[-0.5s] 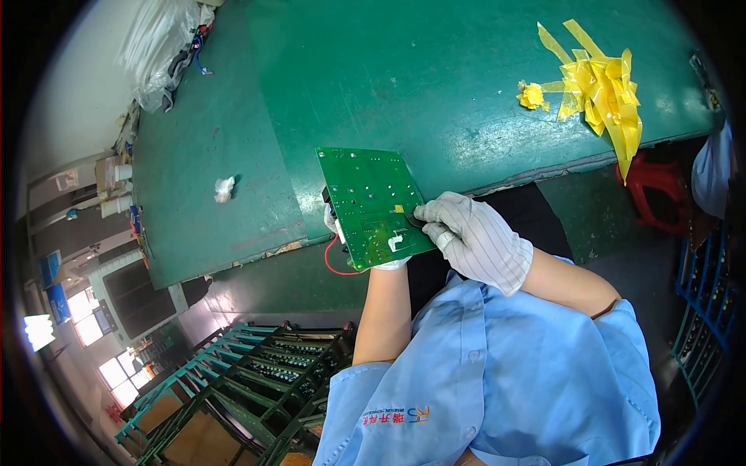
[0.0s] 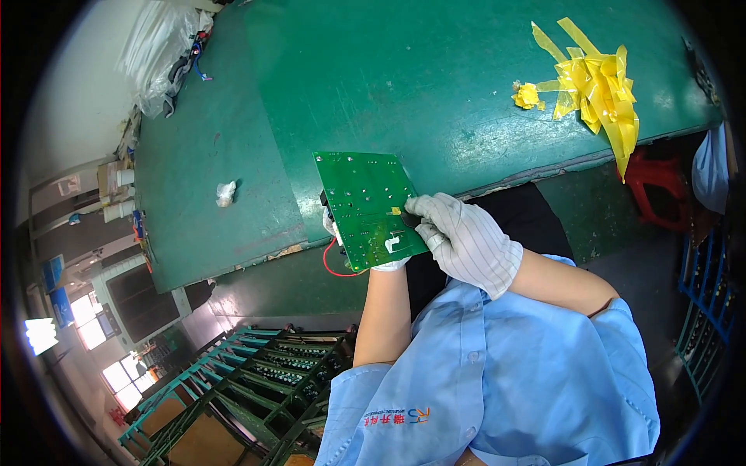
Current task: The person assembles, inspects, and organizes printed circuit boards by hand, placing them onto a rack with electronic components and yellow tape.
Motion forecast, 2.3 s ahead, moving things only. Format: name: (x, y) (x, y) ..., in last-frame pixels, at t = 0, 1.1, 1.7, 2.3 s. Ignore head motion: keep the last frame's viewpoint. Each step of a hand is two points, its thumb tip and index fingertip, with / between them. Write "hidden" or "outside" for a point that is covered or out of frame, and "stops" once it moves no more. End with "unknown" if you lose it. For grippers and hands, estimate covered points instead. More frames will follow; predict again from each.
green printed circuit board: (368, 210) (372, 201) outside (600, 6)
small dark tweezers: (411, 218) hidden (531, 142) (521, 141)
left hand: (362, 212)/(380, 194) (331, 204)/(350, 173) outside outside
right hand: (426, 225)/(413, 208) (542, 130)/(533, 103) (530, 152)/(538, 123) (523, 149)/(524, 124)

